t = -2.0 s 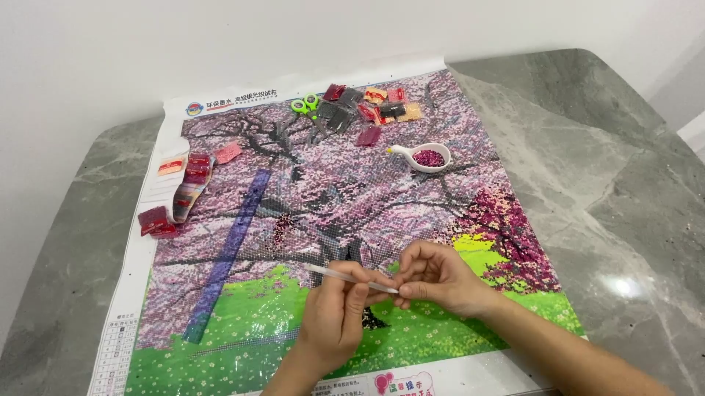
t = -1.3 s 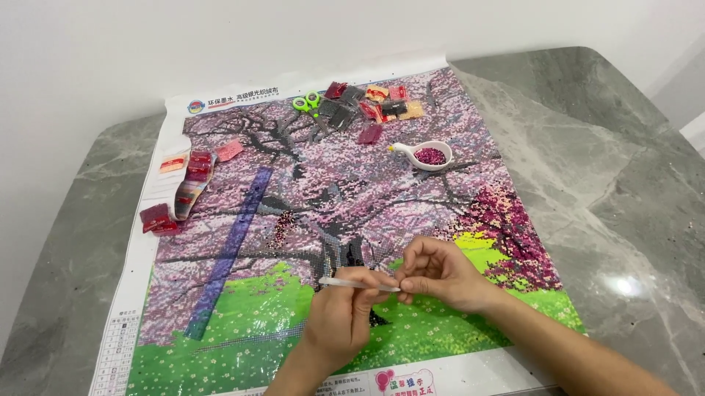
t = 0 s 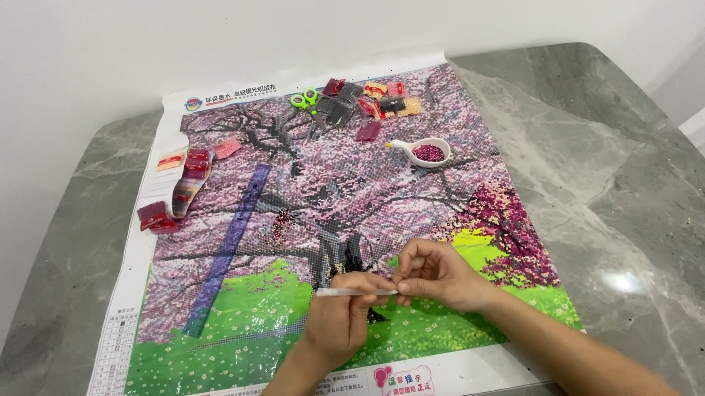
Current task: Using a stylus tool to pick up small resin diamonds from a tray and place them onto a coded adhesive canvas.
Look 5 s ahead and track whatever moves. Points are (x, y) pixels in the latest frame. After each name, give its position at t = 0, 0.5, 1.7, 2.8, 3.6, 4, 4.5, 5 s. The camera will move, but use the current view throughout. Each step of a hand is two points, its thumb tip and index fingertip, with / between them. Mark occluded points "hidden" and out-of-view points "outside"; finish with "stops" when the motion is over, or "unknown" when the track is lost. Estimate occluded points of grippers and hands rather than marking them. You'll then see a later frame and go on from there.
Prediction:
translucent white stylus pen: (356, 293) (361, 297) (358, 313) (441, 352) (456, 367) (451, 361) (444, 353) (459, 381)
left hand: (366, 292)/(373, 288) (371, 296)/(379, 294) (374, 307)/(377, 304) (437, 365)/(443, 359) (446, 376)/(447, 368) (444, 378)/(450, 374) (448, 387)/(438, 371) outside
right hand: (399, 288)/(401, 277) (400, 288)/(404, 275) (398, 293)/(400, 282) (421, 264)/(425, 251) (423, 260)/(422, 244) (423, 260)/(424, 241) (421, 266)/(418, 244) (420, 270)/(414, 248)

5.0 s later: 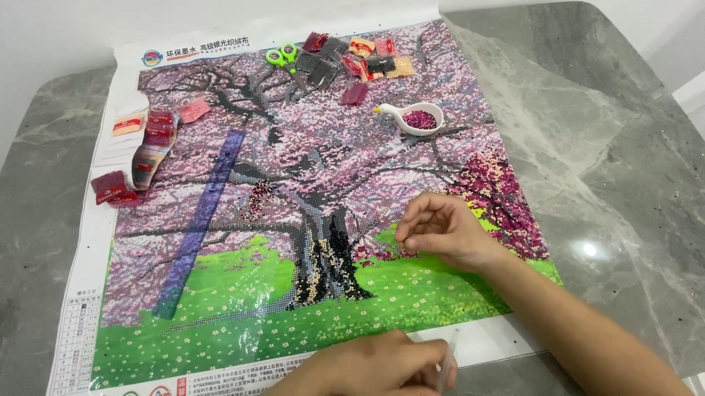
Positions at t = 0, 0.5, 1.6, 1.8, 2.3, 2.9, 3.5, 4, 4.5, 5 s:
translucent white stylus pen: (447, 361) (447, 366) (370, 361) (381, 369) (384, 371) (385, 374) (376, 371) (382, 374) stops
left hand: (433, 395)/(444, 383) outside/(434, 395) (412, 347)/(399, 334) (419, 356)/(405, 348) (422, 358)/(406, 349) (416, 354)/(413, 348) (418, 361)/(404, 355) (413, 352)/(412, 354) stops
right hand: (409, 247)/(403, 224) (408, 248)/(407, 232) (429, 327)/(396, 296) (433, 334)/(394, 306) (436, 333)/(393, 305) (438, 337)/(396, 307) (429, 332)/(389, 303) stops

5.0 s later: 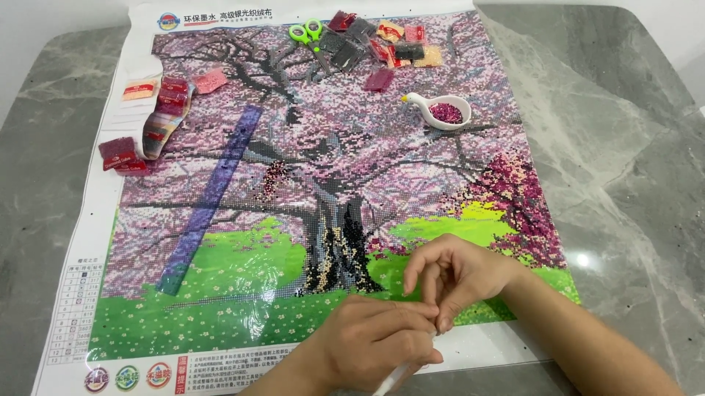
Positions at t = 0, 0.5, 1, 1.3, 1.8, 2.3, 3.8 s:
translucent white stylus pen: (402, 370) (399, 368) (400, 362) (397, 358) (407, 329) (411, 302) (302, 189)
left hand: (439, 346)/(433, 350) (429, 346)/(432, 347) (432, 335)/(428, 339) (431, 331)/(425, 334) (424, 338)/(420, 336) (406, 306)/(418, 297) (321, 191)/(318, 186)
right hand: (445, 327)/(406, 294) (446, 324)/(411, 293) (448, 328)/(410, 291) (441, 327)/(408, 290) (445, 326)/(413, 299) (445, 319)/(408, 296) (427, 278)/(411, 283)

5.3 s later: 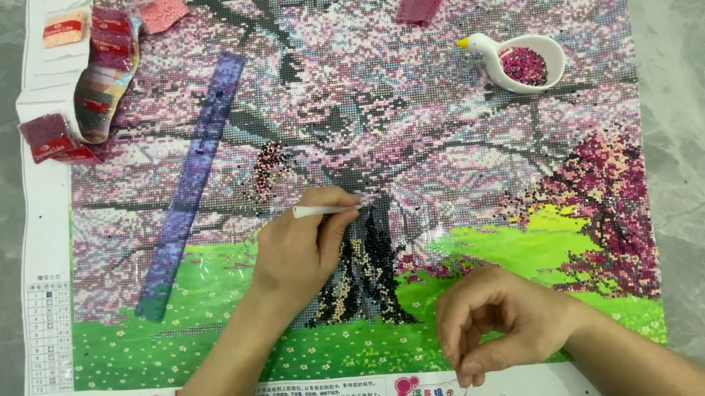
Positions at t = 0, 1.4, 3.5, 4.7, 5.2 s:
translucent white stylus pen: (328, 209) (292, 205) hidden (378, 282) (385, 288)
left hand: (350, 212)/(350, 201) (325, 223)/(325, 210) outside/(401, 382) (389, 284)/(398, 263) (388, 285)/(404, 266)
right hand: (468, 376)/(449, 356) (468, 375)/(447, 356) (397, 392)/(393, 393) (426, 289)/(406, 275) (428, 288)/(408, 274)

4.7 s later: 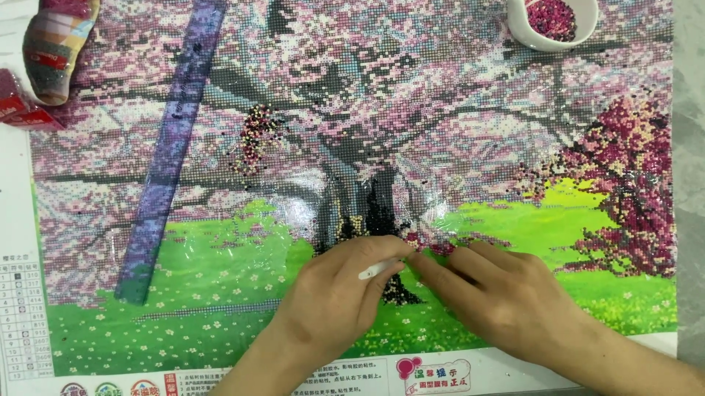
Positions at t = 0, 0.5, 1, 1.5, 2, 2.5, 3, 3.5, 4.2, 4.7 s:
translucent white stylus pen: (382, 266) (390, 272) (385, 270) (387, 270) (391, 269) (393, 269) (366, 248) (372, 249) (330, 281) outside
left hand: (395, 267)/(405, 245) (393, 269)/(412, 248) (397, 269)/(409, 249) (400, 271)/(408, 250) (403, 277)/(409, 259) (402, 277)/(409, 262) (395, 275)/(395, 250) (392, 272)/(393, 248) (381, 293)/(383, 272) (389, 382)/(361, 384)
right hand: (434, 272)/(412, 257) (436, 271)/(414, 256) (435, 270)/(411, 256) (438, 273)/(419, 265) (446, 270)/(419, 268) (445, 275)/(415, 271) (446, 274)/(415, 271) (441, 280)/(404, 269) (450, 297)/(423, 270) (491, 345)/(436, 305)

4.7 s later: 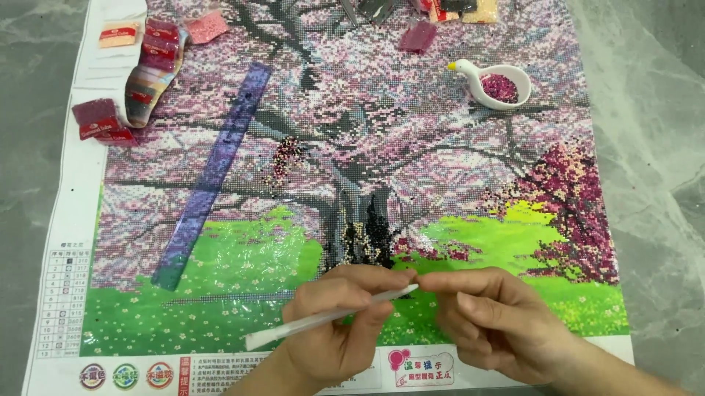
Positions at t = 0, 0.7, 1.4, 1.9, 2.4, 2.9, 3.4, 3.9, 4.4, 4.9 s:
translucent white stylus pen: (332, 315) (325, 289) (365, 321) (372, 328) (370, 319) (370, 319) (350, 298) (310, 241) (328, 243) (300, 277)
left hand: (383, 308)/(364, 299) (371, 291)/(353, 276) (412, 333)/(394, 313) (421, 339)/(407, 326) (417, 326)/(402, 317) (417, 329)/(400, 315) (394, 308)/(379, 294) (356, 246)/(342, 238) (371, 252)/(360, 242) (351, 268)/(334, 258)
right hand: (462, 306)/(421, 281) (460, 306)/(417, 276) (453, 358)/(423, 277) (446, 350)/(417, 281) (443, 352)/(414, 284) (439, 339)/(417, 272) (448, 321)/(424, 262) (474, 237)/(422, 200) (459, 234)/(410, 194) (437, 280)/(395, 229)

